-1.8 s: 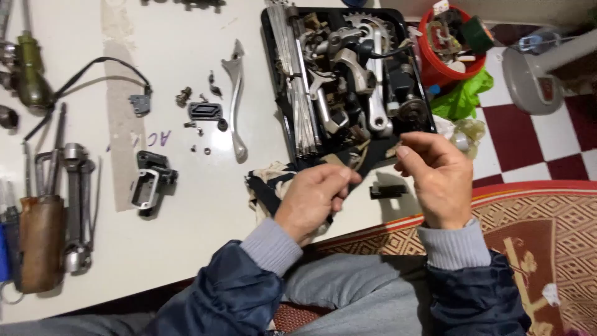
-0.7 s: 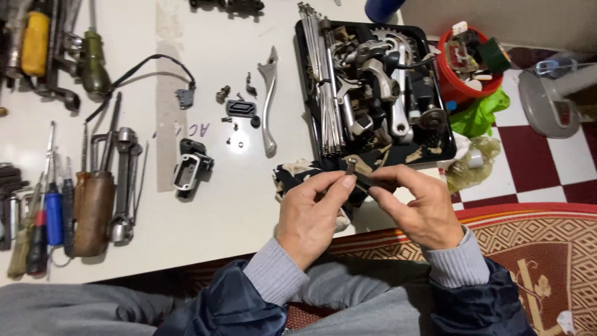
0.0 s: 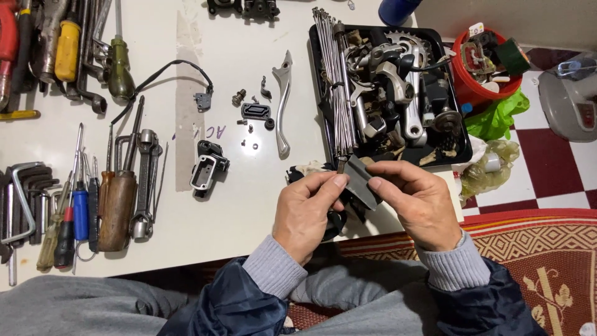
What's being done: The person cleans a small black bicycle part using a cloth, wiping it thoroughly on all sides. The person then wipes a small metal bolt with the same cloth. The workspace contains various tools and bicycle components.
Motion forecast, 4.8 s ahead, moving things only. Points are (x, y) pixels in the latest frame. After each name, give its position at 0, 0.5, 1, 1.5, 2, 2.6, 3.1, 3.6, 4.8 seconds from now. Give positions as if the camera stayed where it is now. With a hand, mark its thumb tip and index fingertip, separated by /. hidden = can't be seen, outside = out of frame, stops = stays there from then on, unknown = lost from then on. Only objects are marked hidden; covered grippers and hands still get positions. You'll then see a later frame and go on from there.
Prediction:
small dark gray sandpaper piece: (361, 182) (366, 184) (356, 181) (364, 172) (362, 183) (361, 178) (342, 177) (331, 176) (317, 180)
small metal bolt: (341, 167) (343, 168) (343, 168) (342, 168) (341, 168) (335, 167) (332, 173) (326, 175) hidden
left hand: (342, 177)/(346, 178) (344, 178)/(346, 178) (326, 169)/(333, 169) (326, 165)/(329, 164) (340, 178)/(343, 179) (328, 178)/(339, 183) (322, 183)/(339, 195) (319, 185)/(332, 198) (314, 185)/(327, 203)
right hand: (374, 182)/(369, 167) (378, 180)/(373, 160) (357, 206)/(360, 160) (369, 182)/(366, 183) (354, 192)/(360, 183) (359, 180)/(364, 162) (345, 179)/(346, 171) (342, 177)/(338, 173) (333, 178)/(325, 179)

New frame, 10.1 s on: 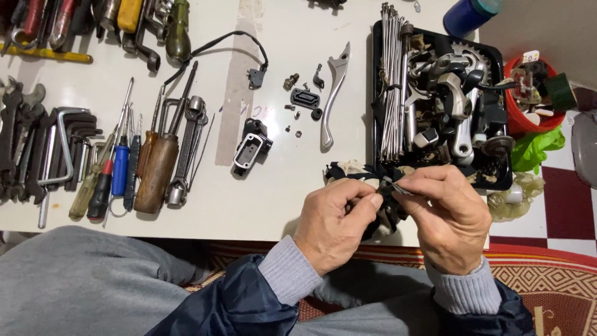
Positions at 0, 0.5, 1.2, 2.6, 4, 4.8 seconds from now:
left hand: (374, 202)/(376, 203) (374, 201)/(376, 203) (376, 204)/(389, 214) (376, 208)/(374, 209) (376, 209)/(380, 207) (370, 211)/(368, 212)
right hand: (398, 197)/(403, 184) (405, 197)/(409, 183) (400, 199)/(407, 187) (400, 205)/(404, 191) (396, 207)/(398, 194) (399, 209)/(401, 197)

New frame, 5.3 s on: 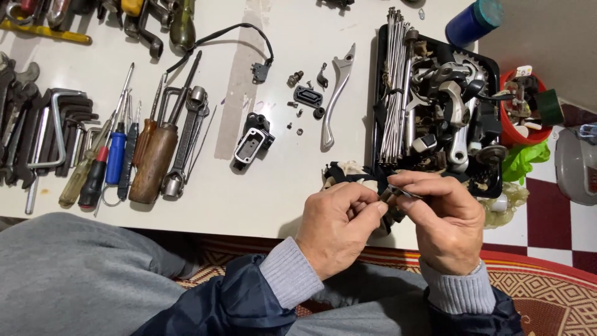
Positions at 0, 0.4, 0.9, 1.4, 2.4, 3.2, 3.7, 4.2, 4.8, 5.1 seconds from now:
left hand: (379, 208)/(377, 211) (380, 208)/(378, 211) (381, 209)/(393, 216) (381, 208)/(385, 213) (377, 204)/(382, 208) (378, 204)/(383, 205) (380, 205)/(385, 208) (378, 204)/(389, 209) (380, 205)/(386, 214) (376, 202)/(383, 207)
right hand: (405, 205)/(413, 191) (400, 207)/(408, 196) (412, 207)/(420, 194) (400, 205)/(408, 194) (394, 206)/(395, 195) (396, 203)/(398, 192) (405, 200)/(410, 189) (408, 200)/(411, 189) (404, 201)/(410, 189) (401, 202)/(404, 191)

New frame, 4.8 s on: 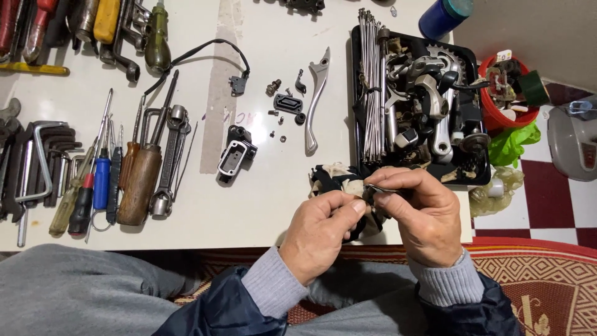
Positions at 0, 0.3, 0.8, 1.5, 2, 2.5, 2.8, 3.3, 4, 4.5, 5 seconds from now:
small dark gray sandpaper piece: (379, 189) (378, 191) (382, 188) (374, 199) (373, 199) (373, 200) (381, 189) (381, 188) (374, 196) (377, 197) (382, 192)
right hand: (380, 201)/(384, 189) (379, 202)/(379, 192) (382, 199)/(386, 188) (375, 206)/(374, 198) (375, 208)/(373, 197) (376, 207)/(374, 197) (382, 201)/(385, 190) (381, 199)/(387, 186) (372, 203)/(371, 196) (379, 204)/(377, 193) (381, 201)/(382, 190)

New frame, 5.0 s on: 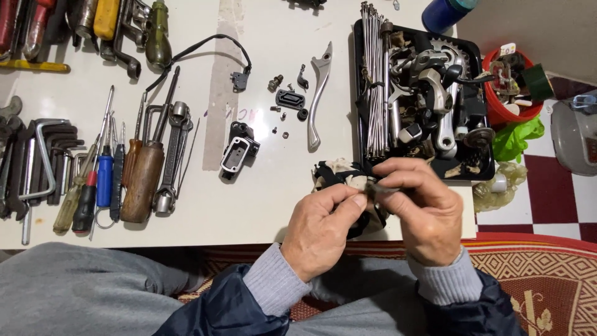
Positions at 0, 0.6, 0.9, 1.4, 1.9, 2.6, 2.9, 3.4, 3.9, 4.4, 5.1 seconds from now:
right hand: (383, 197)/(384, 187) (375, 202)/(375, 195) (379, 200)/(378, 190) (374, 201)/(372, 193) (378, 200)/(381, 188) (379, 196)/(380, 185) (380, 196)/(378, 184) (375, 198)/(374, 189) (374, 201)/(373, 192) (378, 198)/(376, 187) (382, 194)/(383, 181)

